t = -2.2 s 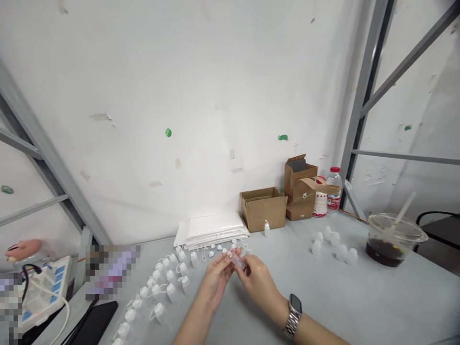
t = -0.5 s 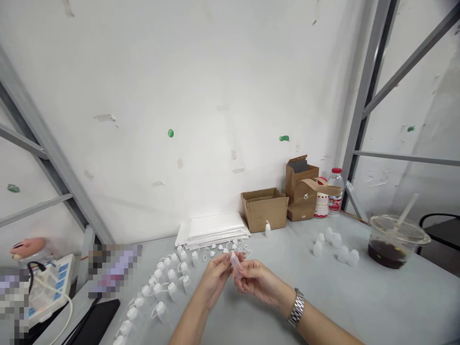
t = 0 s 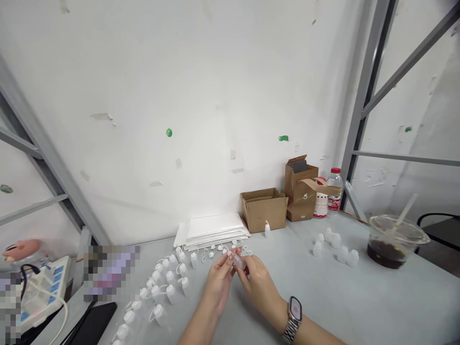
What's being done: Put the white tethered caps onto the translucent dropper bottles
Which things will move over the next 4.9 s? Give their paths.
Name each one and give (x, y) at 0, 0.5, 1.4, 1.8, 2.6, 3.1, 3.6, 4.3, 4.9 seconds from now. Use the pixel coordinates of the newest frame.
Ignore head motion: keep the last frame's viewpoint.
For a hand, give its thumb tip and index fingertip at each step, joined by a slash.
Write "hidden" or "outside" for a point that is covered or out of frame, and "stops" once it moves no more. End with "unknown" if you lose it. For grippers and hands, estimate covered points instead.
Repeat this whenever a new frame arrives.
translucent dropper bottle: (238, 261) (239, 262) (237, 265) (236, 264) (249, 245) (245, 246) (238, 261) stops
thin white plastic tether: (229, 252) (231, 254) hidden hidden (248, 225) hidden hidden hidden hidden
left hand: (232, 254)/(236, 249) (235, 256)/(238, 249) (232, 253)/(240, 251) (233, 253)/(238, 248) (219, 256)/(222, 245) (211, 260)/(217, 252) (225, 252)/(224, 249) (232, 255)/(231, 252) (234, 254)/(233, 249)
right hand: (238, 265)/(237, 269) (238, 264)/(238, 269) (232, 270)/(238, 276) (229, 270)/(237, 278) (245, 248)/(244, 256) (243, 251)/(242, 260) (239, 266)/(241, 269) (247, 265)/(241, 273) (238, 259)/(243, 269)

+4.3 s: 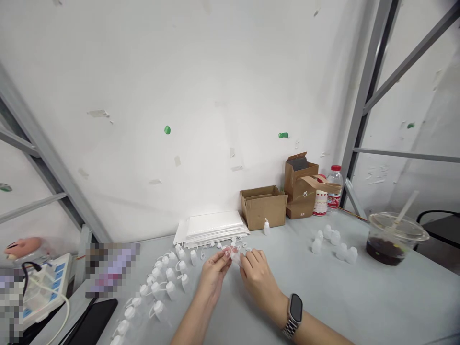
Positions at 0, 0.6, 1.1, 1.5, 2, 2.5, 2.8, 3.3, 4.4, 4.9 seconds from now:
left hand: (232, 252)/(230, 249) (233, 251)/(233, 246) (231, 253)/(232, 250) (231, 252)/(232, 247) (230, 250)/(230, 248) (235, 255)/(236, 249) (237, 262)/(236, 259) (233, 262)/(233, 261) (232, 257)/(232, 257) (220, 245)/(220, 242)
right hand: (246, 262)/(240, 270) (238, 256)/(242, 266) (238, 253)/(237, 263) (243, 247)/(238, 266) (239, 252)/(238, 266) (237, 257)/(235, 259) (241, 257)/(235, 252) (242, 255)/(236, 249) (244, 255)/(243, 259) (236, 269)/(233, 271)

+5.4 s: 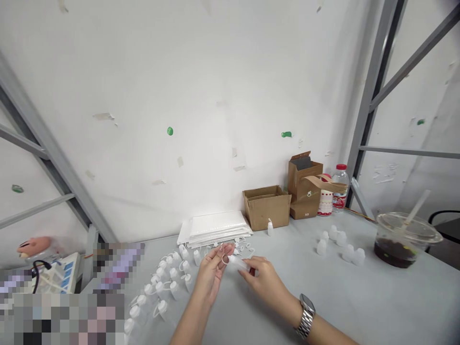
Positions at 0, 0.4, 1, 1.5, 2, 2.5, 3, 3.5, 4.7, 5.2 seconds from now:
translucent dropper bottle: (239, 264) (239, 264) (240, 264) (239, 265) (241, 266) (252, 250) (278, 236) stops
translucent dropper bottle: (322, 247) (322, 247) (322, 247) (322, 247) (322, 247) (322, 247) (322, 247) hidden (245, 253) (243, 261)
white bottle cap: (232, 260) (231, 259) (232, 259) (232, 260) (234, 261) (248, 245) (277, 232) stops
left hand: (223, 248)/(226, 245) (222, 250)/(224, 245) (223, 250)/(225, 245) (223, 250)/(226, 246) (230, 250)/(231, 249) (227, 245)/(230, 244) (234, 261)/(237, 256) (247, 270)/(249, 256) (238, 252)/(238, 252) (235, 252)/(234, 250)
right hand: (241, 269)/(240, 275) (241, 270)/(241, 276) (242, 269)/(240, 274) (244, 270)/(241, 276) (246, 270)/(244, 279) (252, 251)/(252, 251) (276, 238)/(279, 239) (318, 239)/(328, 243) (247, 259)/(248, 263) (241, 268)/(243, 273)

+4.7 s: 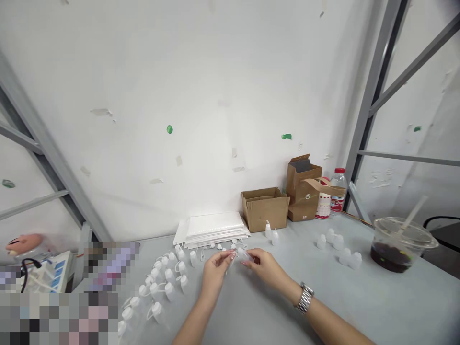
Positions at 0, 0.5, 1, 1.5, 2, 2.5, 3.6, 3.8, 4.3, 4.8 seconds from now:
translucent dropper bottle: (242, 255) (240, 263) (241, 266) (242, 273) (241, 263) (239, 263) (240, 262) (239, 262) stops
right hand: (244, 261)/(245, 265) (238, 270)/(240, 275) (238, 273)/(242, 280) (244, 270)/(238, 281) (235, 264)/(234, 263) (242, 263)/(237, 272) (239, 259)/(238, 274) (241, 261)/(236, 272) (239, 259)/(233, 268) (239, 265)/(235, 277)

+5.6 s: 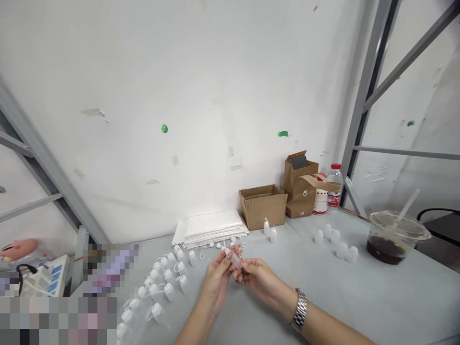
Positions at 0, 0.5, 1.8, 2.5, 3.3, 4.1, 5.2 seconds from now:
translucent dropper bottle: (236, 261) (235, 263) (247, 245) (243, 246) (240, 250) (235, 265) (238, 262)
white bottle cap: hidden hidden hidden (213, 246) (220, 251) (229, 256) (231, 256)
left hand: (233, 252)/(235, 246) (231, 252)/(236, 248) (223, 249)/(224, 242) (215, 257)/(223, 252) (223, 249)/(223, 249) (226, 256)/(226, 247) (230, 253)/(230, 250)
right hand: (240, 261)/(235, 272) (235, 262)/(231, 268) (248, 244)/(244, 253) (243, 250)/(239, 249) (240, 255)/(239, 254) (237, 272)/(240, 270) (236, 264)/(239, 269)

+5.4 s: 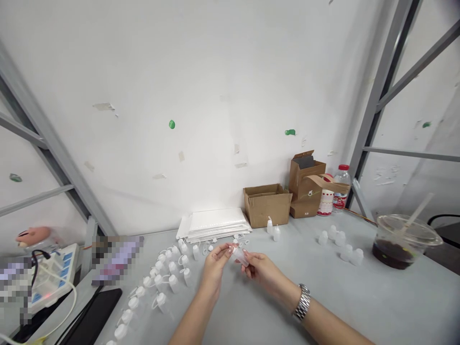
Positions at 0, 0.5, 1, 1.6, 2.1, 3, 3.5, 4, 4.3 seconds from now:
thin white plastic tether: hidden (233, 264) hidden hidden hidden (226, 249) (226, 250) (228, 251) (229, 253)
left hand: (233, 248)/(233, 245) (235, 249)/(235, 245) (232, 247)/(232, 244) (239, 252)/(239, 248) (238, 254)/(240, 259) (224, 242)/(226, 242) (225, 242)/(230, 243) (227, 243)/(232, 245) (231, 247)/(235, 247)
right hand: (243, 250)/(239, 262) (242, 254)/(240, 265) (245, 247)/(239, 265) (247, 248)/(244, 265) (247, 245)/(249, 259) (246, 251)/(244, 255) stops

